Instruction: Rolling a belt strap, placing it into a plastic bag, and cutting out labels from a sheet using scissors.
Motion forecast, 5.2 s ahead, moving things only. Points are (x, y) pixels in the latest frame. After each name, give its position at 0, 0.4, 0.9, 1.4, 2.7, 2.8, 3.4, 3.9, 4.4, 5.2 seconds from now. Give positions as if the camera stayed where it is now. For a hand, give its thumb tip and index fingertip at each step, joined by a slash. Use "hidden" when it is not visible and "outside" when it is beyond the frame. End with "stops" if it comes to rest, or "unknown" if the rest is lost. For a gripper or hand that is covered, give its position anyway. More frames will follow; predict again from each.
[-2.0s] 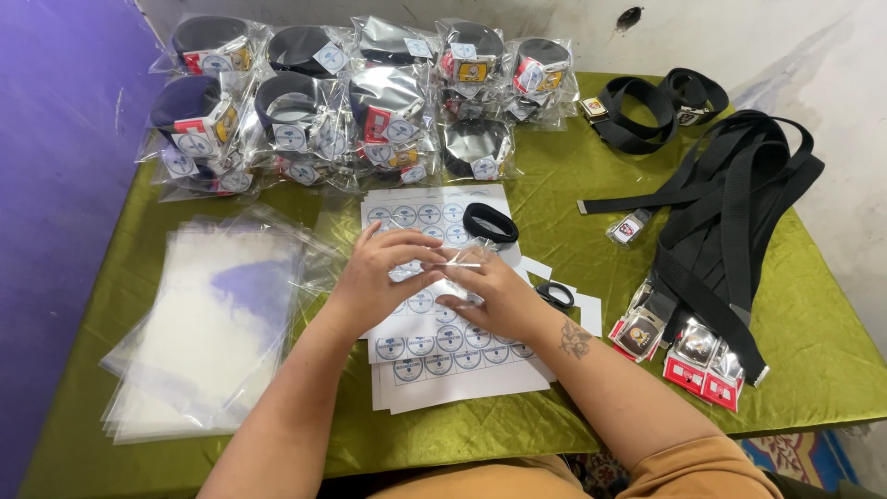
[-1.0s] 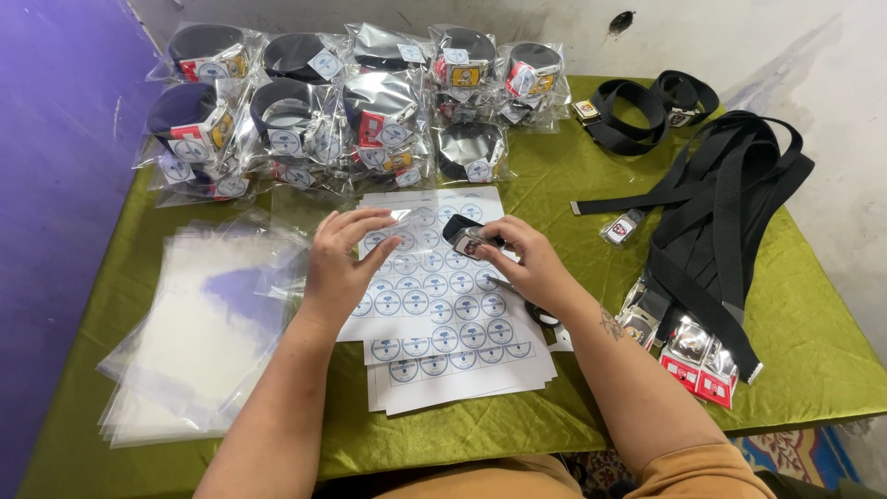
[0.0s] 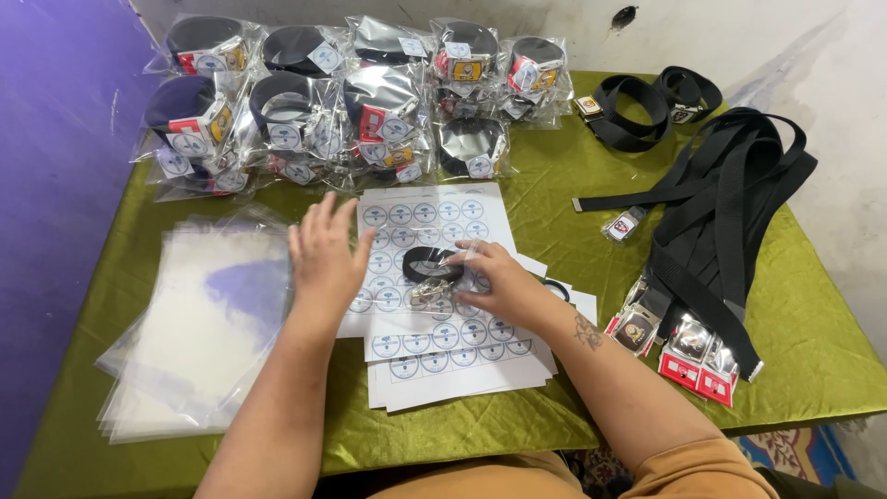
rolled black belt with metal buckle: (432, 270) (428, 262) (446, 222) (435, 240) (429, 228) (431, 228) (429, 246) (435, 237) (442, 247) (418, 253)
clear plastic bag: (409, 263) (395, 254) (429, 237) (430, 230) (420, 226) (420, 227) (441, 246) (442, 243) (475, 254) (457, 274)
left hand: (373, 229)/(354, 207) (325, 232)/(323, 233) (317, 227)/(398, 198) (434, 248)/(428, 218) (396, 235)/(411, 211) (398, 234)/(410, 208) (408, 242)/(429, 227) (418, 246)/(435, 229) (506, 321)/(498, 309) (381, 260)/(368, 234)
right hand: (458, 301)/(447, 262) (448, 286)/(443, 267) (459, 255)/(465, 237) (444, 269)/(449, 234) (449, 267)/(459, 235) (449, 268)/(459, 229) (453, 263)/(448, 263) (451, 265)/(456, 249) (451, 281)/(447, 252) (437, 283)/(430, 250)

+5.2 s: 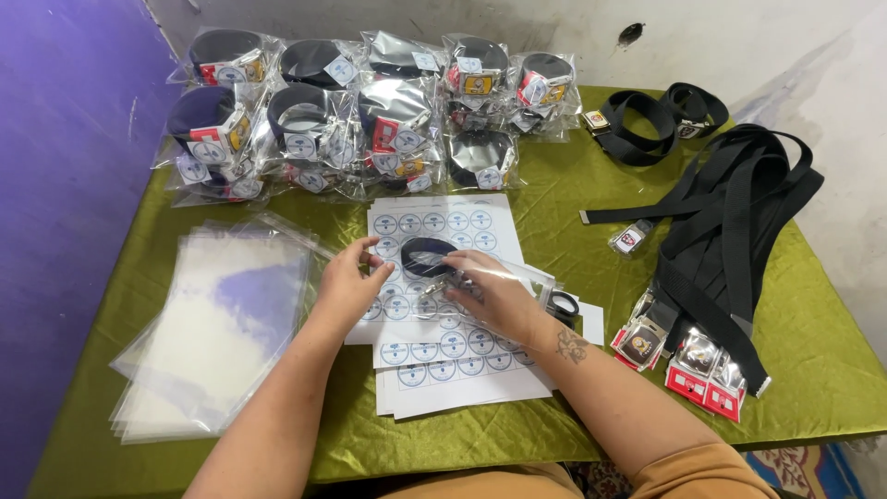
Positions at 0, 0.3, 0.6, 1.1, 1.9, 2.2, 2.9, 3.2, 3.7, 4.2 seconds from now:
clear plastic bag: (466, 284) (465, 288) (466, 294) (466, 294) (464, 288) (464, 285) (466, 266) (456, 254) (462, 241) (475, 229)
left hand: (391, 268)/(378, 243) (394, 261)/(383, 245) (399, 265)/(391, 251) (404, 267)/(393, 244) (395, 276)/(397, 250) (409, 281)/(411, 250) (386, 274)/(385, 241) (384, 272)/(384, 240) (403, 261)/(393, 245) (416, 267)/(411, 259)
right hand: (446, 292)/(440, 260) (437, 305)/(447, 293) (438, 291)/(431, 279) (453, 294)/(432, 272) (436, 286)/(446, 285) (456, 281)/(463, 266) (504, 238)/(490, 232) (521, 253)/(511, 234) (506, 240)/(525, 224) (480, 249)/(483, 241)

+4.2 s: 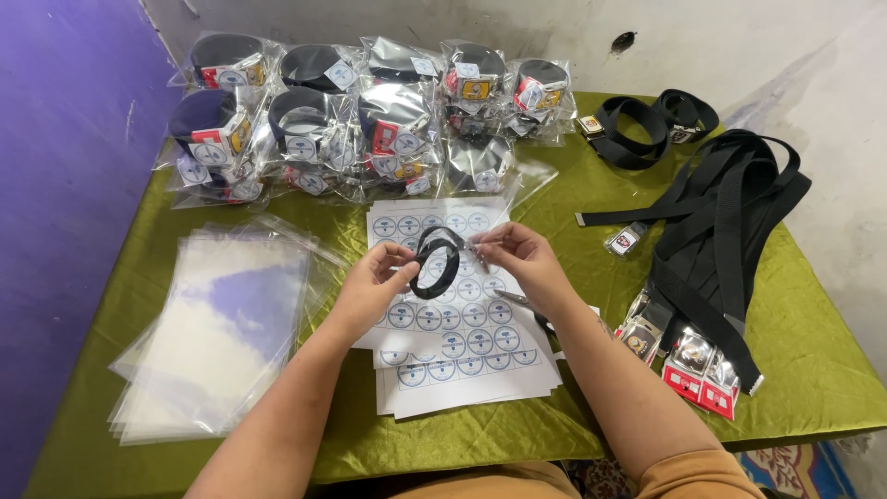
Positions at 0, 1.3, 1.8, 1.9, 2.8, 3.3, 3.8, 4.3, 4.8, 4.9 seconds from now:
rolled black belt with metal buckle: (437, 262) (440, 245) (393, 241) (390, 239) (409, 261) (405, 277) (408, 281) (412, 278) (424, 276) (424, 279)
clear plastic bag: (474, 229) (491, 207) (440, 216) (438, 219) (449, 257) (453, 273) (453, 278) (458, 286) stops
left hand: (415, 266)/(411, 258) (423, 269)/(412, 245) (355, 227)/(379, 217) (351, 224)/(376, 219) (378, 236)/(390, 244) (380, 238)/(399, 250) (372, 253)/(364, 226) (394, 257)/(397, 236) (377, 259)/(385, 234) (384, 256)/(385, 233)
right hand: (479, 248)/(482, 240) (459, 268)/(456, 241) (504, 225)/(496, 210) (558, 208)/(547, 195) (515, 256)/(515, 231) (504, 279)/(479, 261) (508, 267)/(480, 254) (464, 303)/(442, 286) (453, 293)/(459, 294) (450, 301)/(458, 300)

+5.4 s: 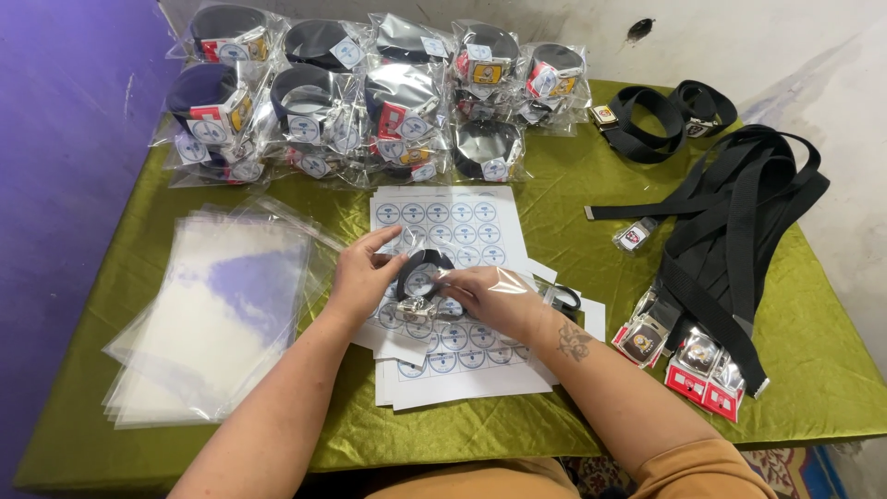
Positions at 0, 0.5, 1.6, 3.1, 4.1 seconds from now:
rolled black belt with metal buckle: (424, 279) (427, 279) (412, 268) (466, 230) (469, 229)
clear plastic bag: (464, 284) (465, 285) (458, 278) (516, 236) (521, 233)
black-handled scissors: (559, 297) (559, 297) (559, 297) (559, 297) (446, 313)
paper strip of three round labels: (389, 330) (389, 330) (389, 330) (392, 331) (376, 305)
left hand: (406, 256)/(400, 225) (402, 255)/(399, 222) (389, 229)/(377, 205) (393, 337)/(386, 287) (407, 294)/(383, 261)
right hand: (445, 291)/(439, 285) (446, 293)/(447, 293) (448, 296)/(453, 265) (609, 240)/(597, 232) (478, 329)/(469, 307)

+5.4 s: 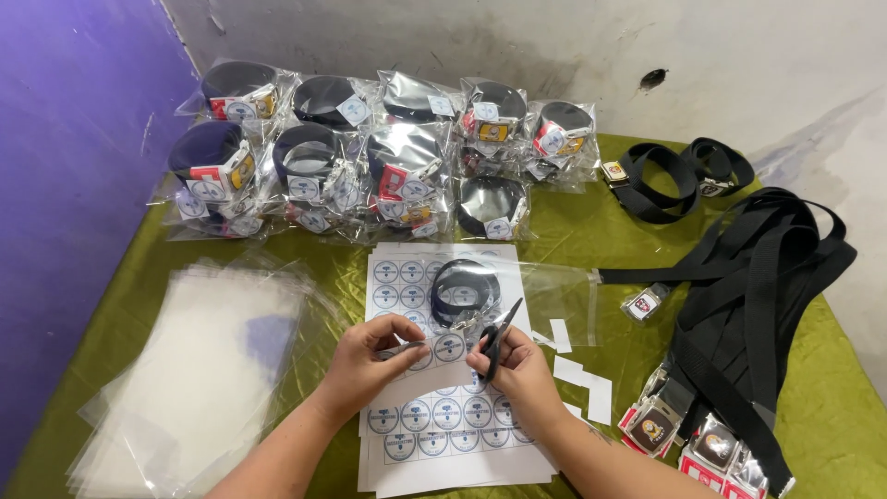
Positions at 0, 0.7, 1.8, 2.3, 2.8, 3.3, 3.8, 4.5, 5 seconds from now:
black-handled scissors: (495, 341) (518, 331) (439, 395) (438, 392) (441, 388) (443, 386) (441, 385) (447, 381) (447, 380)
paper strip of three round labels: (402, 348) (434, 338) (387, 312) (387, 312) (399, 318) (404, 322) (405, 320) (401, 319) (408, 325)
left hand: (427, 353)/(422, 345) (429, 366)/(441, 341) (387, 327)/(369, 297) (385, 325)/(370, 297) (396, 332)/(383, 305) (400, 335)/(390, 307) (400, 334)/(390, 306) (399, 333)/(386, 305) (403, 337)/(393, 310)
right hand: (467, 357)/(480, 349) (488, 338)/(502, 333) (433, 416)/(423, 413) (425, 407)/(420, 404) (429, 399)/(423, 401) (430, 399)/(424, 395) (428, 396)/(430, 403) (431, 395)/(442, 406) (432, 395)/(442, 403)

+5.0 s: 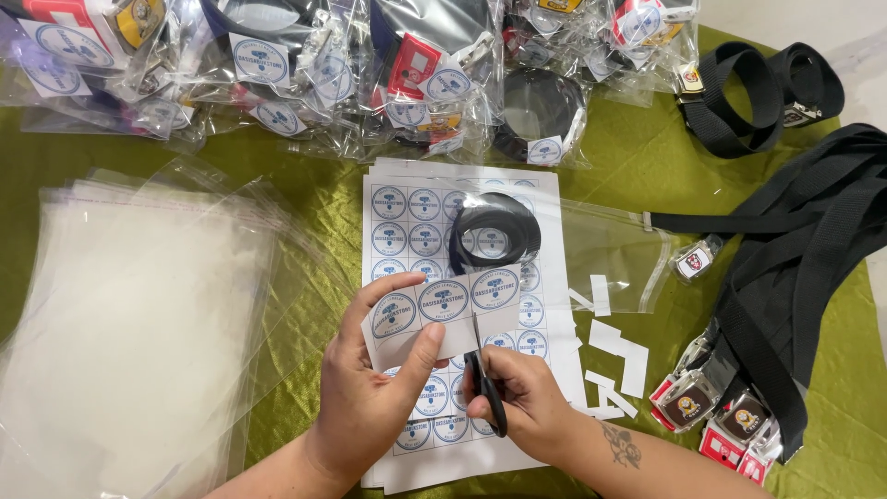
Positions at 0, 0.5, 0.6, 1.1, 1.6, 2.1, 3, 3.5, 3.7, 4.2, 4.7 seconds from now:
black-handled scissors: (482, 371) (483, 368) (483, 368) (484, 365) (487, 365) (489, 367) (495, 368) (500, 370) (499, 368) (474, 394) (477, 400)
paper strip of three round labels: (443, 313) (444, 312) (446, 314) (447, 315) (451, 318) (454, 323) (454, 332) (449, 336) (446, 335) (423, 383) (424, 386)
left hand: (437, 331)/(420, 286) (439, 332)/(422, 286) (442, 333)/(424, 288) (443, 335)/(425, 286) (448, 336)/(432, 289) (452, 339)/(440, 295) (460, 349)/(452, 304) (460, 350)/(454, 306) (460, 354)/(442, 288) (436, 354)/(462, 316) (441, 364)/(479, 325)
right hand: (471, 405)/(471, 395) (469, 398)/(470, 392) (470, 400)/(471, 393) (471, 398)/(471, 392) (474, 395)/(482, 392) (478, 395)/(487, 394) (485, 393)/(483, 389) (488, 391)/(470, 375) (491, 388)/(461, 353) (463, 429)/(489, 411) (460, 426)/(478, 413)

